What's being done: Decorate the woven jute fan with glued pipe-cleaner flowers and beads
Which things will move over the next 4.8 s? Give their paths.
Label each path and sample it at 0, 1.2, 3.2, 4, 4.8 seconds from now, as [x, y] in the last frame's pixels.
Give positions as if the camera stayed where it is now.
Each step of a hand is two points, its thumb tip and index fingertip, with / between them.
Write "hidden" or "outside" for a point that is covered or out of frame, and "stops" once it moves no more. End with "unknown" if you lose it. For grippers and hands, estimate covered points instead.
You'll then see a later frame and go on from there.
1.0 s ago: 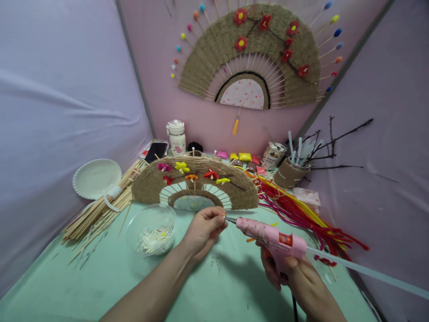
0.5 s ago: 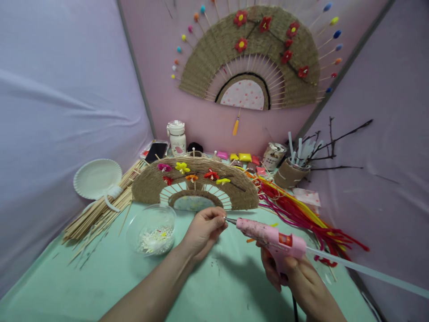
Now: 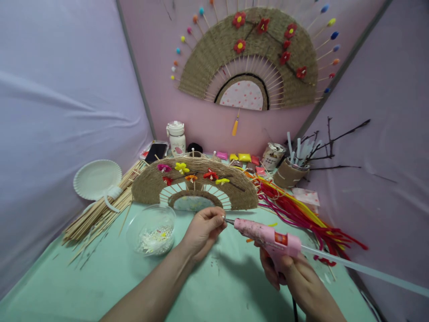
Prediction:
pink hot glue gun: [273, 242] [347, 251] [353, 255] stops
left hand: [225, 217]/[221, 219] [243, 158]/[240, 154] [231, 159]/[235, 159] [230, 158]/[232, 158] [229, 159]/[231, 159]
right hand: [276, 249]/[268, 271] [387, 278]/[302, 245] [391, 282]/[305, 246] [388, 280]/[309, 257] [394, 281]/[306, 250]

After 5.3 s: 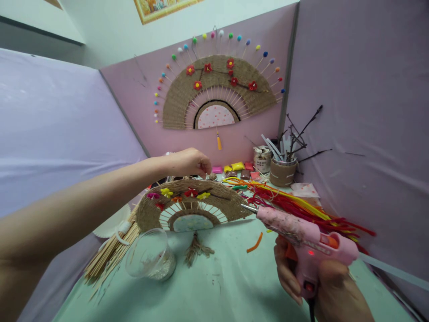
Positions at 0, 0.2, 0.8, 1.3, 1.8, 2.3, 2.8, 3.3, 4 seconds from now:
pink hot glue gun: [308, 242] [308, 242] [308, 243] [308, 243] [308, 243] [307, 243] [308, 242] [293, 239] [306, 242]
left hand: [205, 176]/[208, 175] [204, 177]/[208, 176] [205, 176]/[208, 176] [204, 176]/[208, 176] [205, 176]/[208, 177] [203, 176]/[211, 174] [191, 151]/[193, 148] [138, 220]/[135, 231] unknown
right hand: [329, 259]/[276, 247] [329, 261]/[275, 248] [339, 268]/[276, 249] [336, 265]/[276, 248] [338, 269]/[274, 248] [343, 272]/[274, 249] [335, 264]/[275, 245] [320, 253]/[270, 242] [329, 250]/[281, 241]

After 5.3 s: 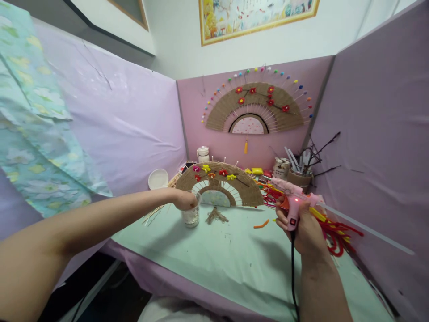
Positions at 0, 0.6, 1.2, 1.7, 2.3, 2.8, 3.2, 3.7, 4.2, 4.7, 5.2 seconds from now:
pink hot glue gun: [295, 198] [295, 198] [294, 197] [294, 197] [290, 198] [286, 198] [286, 198] [285, 198] [285, 198] [284, 199] [275, 201]
small white pearl bead: hidden hidden hidden hidden hidden hidden hidden [192, 190] [194, 186] [234, 209] [230, 206]
right hand: [304, 199]/[281, 201] [304, 200]/[283, 201] [301, 199]/[283, 206] [303, 199]/[281, 204] [297, 199]/[279, 205] [292, 199]/[277, 205] [292, 200]/[277, 206] [291, 200]/[276, 207] [291, 200]/[274, 203] [290, 200]/[272, 202] [280, 204]/[264, 209]

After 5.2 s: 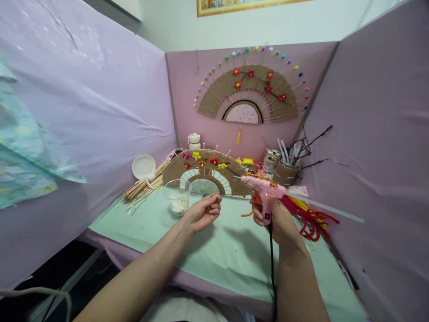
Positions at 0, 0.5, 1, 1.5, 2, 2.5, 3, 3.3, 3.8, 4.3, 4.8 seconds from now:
pink hot glue gun: [265, 191] [256, 198] [255, 199] [254, 200] stops
small white pearl bead: [219, 195] [215, 190] stops
left hand: [218, 196]/[215, 195] [215, 191]/[213, 190] [216, 192]/[211, 191] [213, 188]/[210, 193] [215, 192]/[213, 192] [212, 192]/[211, 194] [213, 196]/[211, 193] [212, 195]/[210, 194] [216, 195]/[213, 194] [214, 193]/[211, 192] [216, 191]/[212, 196]
right hand: [271, 194]/[254, 199] [258, 201]/[246, 208] [259, 202]/[245, 211] [259, 204]/[244, 211] [258, 205]/[244, 211] [258, 205]/[244, 212] [256, 206]/[244, 213] stops

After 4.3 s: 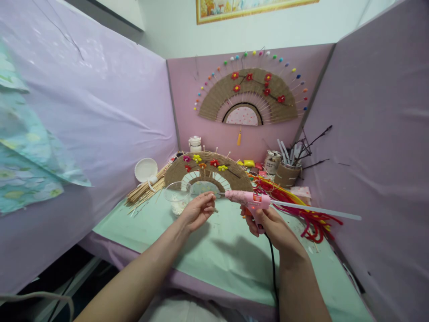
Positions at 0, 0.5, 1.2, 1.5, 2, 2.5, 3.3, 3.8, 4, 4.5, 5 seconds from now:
small white pearl bead: [214, 195] [213, 194] [215, 194] [215, 195] [215, 195] [215, 195] [215, 195] [215, 196] [215, 196] [201, 167] [189, 143]
left hand: [215, 195]/[212, 194] [216, 193]/[212, 197] [218, 193]/[213, 197] [217, 194]/[214, 196] [217, 194]/[214, 196] [218, 195]/[214, 197] [217, 195]/[215, 197] [217, 195]/[214, 197] [217, 194]/[214, 197] [204, 167]/[200, 169] [194, 144]/[189, 143]

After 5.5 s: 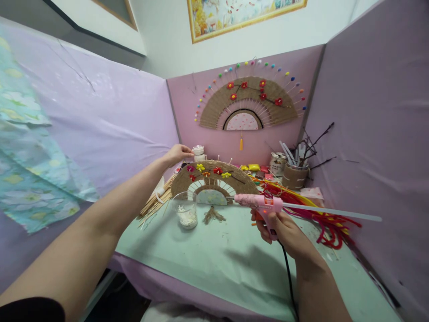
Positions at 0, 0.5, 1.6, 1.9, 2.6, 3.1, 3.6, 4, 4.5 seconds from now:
left hand: [198, 157]/[194, 156] [198, 157]/[194, 156] [198, 157]/[195, 156] [198, 157]/[195, 156] [170, 167]/[168, 162] [176, 215]/[173, 219] [219, 211]/[217, 210] [216, 210]/[215, 207] [217, 209]/[215, 206]
right hand: [268, 209]/[256, 218] [269, 210]/[255, 218] [268, 210]/[255, 219] [268, 210]/[255, 220] [268, 209]/[255, 219] [262, 211]/[252, 220] [267, 211]/[254, 219] [267, 215]/[253, 222] [267, 219]/[252, 226]

